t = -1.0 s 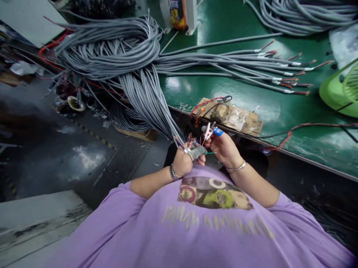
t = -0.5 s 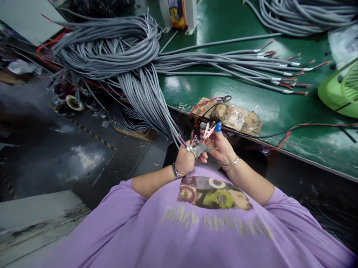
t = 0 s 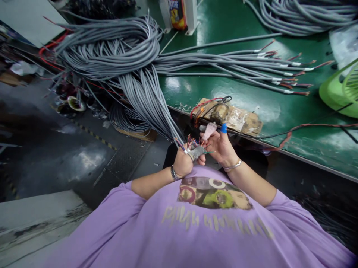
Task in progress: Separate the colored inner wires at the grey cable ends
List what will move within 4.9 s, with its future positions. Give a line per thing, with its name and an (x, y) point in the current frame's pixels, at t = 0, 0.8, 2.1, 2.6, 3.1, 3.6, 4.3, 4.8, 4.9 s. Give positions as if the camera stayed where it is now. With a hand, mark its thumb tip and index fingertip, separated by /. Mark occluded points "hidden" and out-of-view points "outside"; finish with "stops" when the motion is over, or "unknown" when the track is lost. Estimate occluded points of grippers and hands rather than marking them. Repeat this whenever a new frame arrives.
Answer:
right hand: (224, 121)/(205, 131) (219, 122)/(201, 131) (217, 128)/(211, 137) (219, 124)/(207, 134) (221, 123)/(207, 134) (206, 148)/(207, 150) (206, 147)/(207, 149) (218, 128)/(207, 138) (214, 129)/(209, 137)

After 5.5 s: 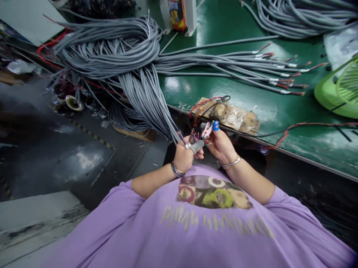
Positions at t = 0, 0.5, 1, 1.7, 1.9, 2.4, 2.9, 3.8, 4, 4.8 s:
bunch of grey cable ends with colored inner wires: (186, 143) (183, 145) (181, 147) (184, 144) (183, 146) (201, 158) (209, 165) (217, 163) stops
left hand: (204, 140)/(199, 145) (199, 143)/(195, 148) (198, 146)/(197, 148) (202, 144)/(199, 145) (201, 146)/(197, 148) (205, 159)/(207, 158) (213, 166)/(215, 164) (224, 160)/(223, 160) (224, 159)/(223, 159) (224, 159)/(226, 159)
right hand: (218, 118)/(209, 131) (206, 144)/(207, 148) (213, 126)/(207, 135) (217, 119)/(207, 131) (223, 119)/(212, 133) (225, 129)/(222, 138) (227, 144)/(227, 149) (221, 153)/(223, 154) (221, 154)/(223, 155) (217, 159)/(222, 157)

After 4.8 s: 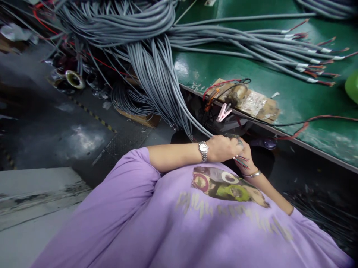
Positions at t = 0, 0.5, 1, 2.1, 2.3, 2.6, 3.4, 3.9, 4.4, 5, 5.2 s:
bunch of grey cable ends with colored inner wires: (225, 150) (186, 131) (198, 137) (194, 132) (196, 133) (197, 134) (197, 133) (196, 133) (194, 133) (197, 138) (197, 139)
left hand: (234, 147)/(234, 147) (193, 125)/(204, 138) (216, 145)/(209, 143) (211, 134)/(202, 140) (214, 137)/(205, 141) (216, 140)/(205, 141) (215, 135)/(206, 145) (212, 133)/(205, 140) (211, 134)/(204, 140) (216, 143)/(205, 148) (216, 145)/(204, 149)
right hand: (226, 146)/(231, 145) (221, 138)/(217, 136) (210, 136)/(210, 132) (227, 126)/(218, 132) (212, 135)/(213, 133) (210, 132)/(212, 133) (212, 133)/(212, 133) (214, 133)/(215, 135) (212, 135)/(214, 136) (212, 133)/(214, 133) (208, 134)/(209, 135)

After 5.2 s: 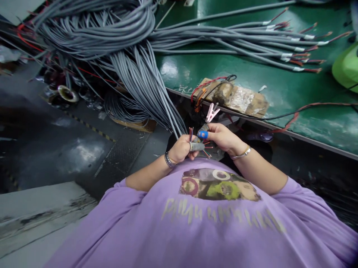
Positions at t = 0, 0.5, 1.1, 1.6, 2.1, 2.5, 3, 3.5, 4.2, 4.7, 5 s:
bunch of grey cable ends with colored inner wires: (189, 141) (189, 140) (189, 134) (191, 126) (190, 127) (189, 129) (190, 129) (187, 131) (189, 129) (188, 133) (192, 139)
left hand: (208, 146)/(197, 151) (207, 144)/(197, 149) (207, 138)/(199, 143) (210, 127)/(204, 133) (208, 129)/(202, 135) (210, 128)/(202, 137) (211, 126)/(202, 135) (206, 131)/(199, 139) (206, 126)/(201, 134) (206, 132)/(200, 139) (217, 145)/(207, 146)
right hand: (198, 136)/(201, 136) (203, 137)/(205, 136) (220, 111)/(211, 123) (223, 101)/(205, 114) (226, 99)/(209, 116) (218, 103)/(208, 116) (222, 101)/(206, 112) (225, 102)/(210, 115) (221, 100)/(208, 111) (222, 111)/(208, 124) (205, 131)/(207, 133)

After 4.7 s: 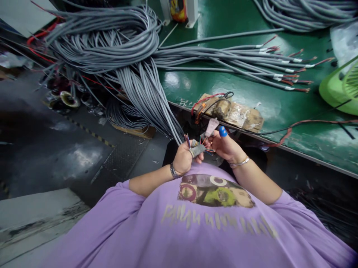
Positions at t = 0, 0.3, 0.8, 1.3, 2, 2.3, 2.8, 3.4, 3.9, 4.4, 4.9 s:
left hand: (205, 145)/(200, 151) (216, 158)/(207, 158) (211, 150)/(205, 156) (201, 145)/(199, 150) (207, 139)/(203, 145) (206, 141)/(202, 147) (203, 144)/(201, 149) (205, 138)/(202, 144) (203, 143)/(200, 147) (215, 155)/(206, 156) (208, 141)/(205, 146)
right hand: (221, 127)/(207, 137) (205, 145)/(207, 145) (209, 147)/(211, 148) (209, 139)/(214, 142) (222, 115)/(208, 128) (222, 114)/(209, 125) (221, 116)/(207, 127) (222, 115)/(206, 127) (223, 117)/(207, 130) (204, 146)/(207, 147) (208, 142)/(211, 143)

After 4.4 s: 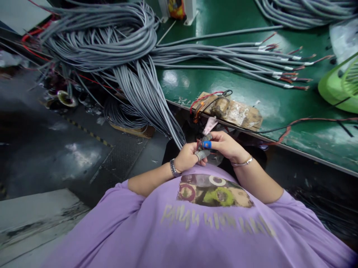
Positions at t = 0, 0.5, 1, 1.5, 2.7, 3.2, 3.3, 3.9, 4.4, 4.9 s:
bunch of grey cable ends with colored inner wires: (191, 149) (189, 142) (186, 144) (186, 144) (186, 139) (189, 138) (189, 139) (186, 141) (188, 140) (186, 143)
left hand: (213, 153)/(205, 155) (206, 140)/(204, 145) (202, 142)/(201, 147) (202, 142)/(198, 147) (203, 138)/(198, 144) (206, 140)/(201, 144) (206, 140)/(201, 145) (203, 140)/(199, 146) (205, 138)/(199, 144) (202, 143)/(198, 149)
right hand: (203, 145)/(205, 146) (207, 141)/(210, 142) (202, 140)/(207, 143) (200, 139)/(202, 139) (218, 119)/(209, 129) (217, 114)/(207, 125) (219, 114)/(207, 125) (217, 117)/(209, 127) (218, 111)/(207, 123) (225, 113)/(207, 126)

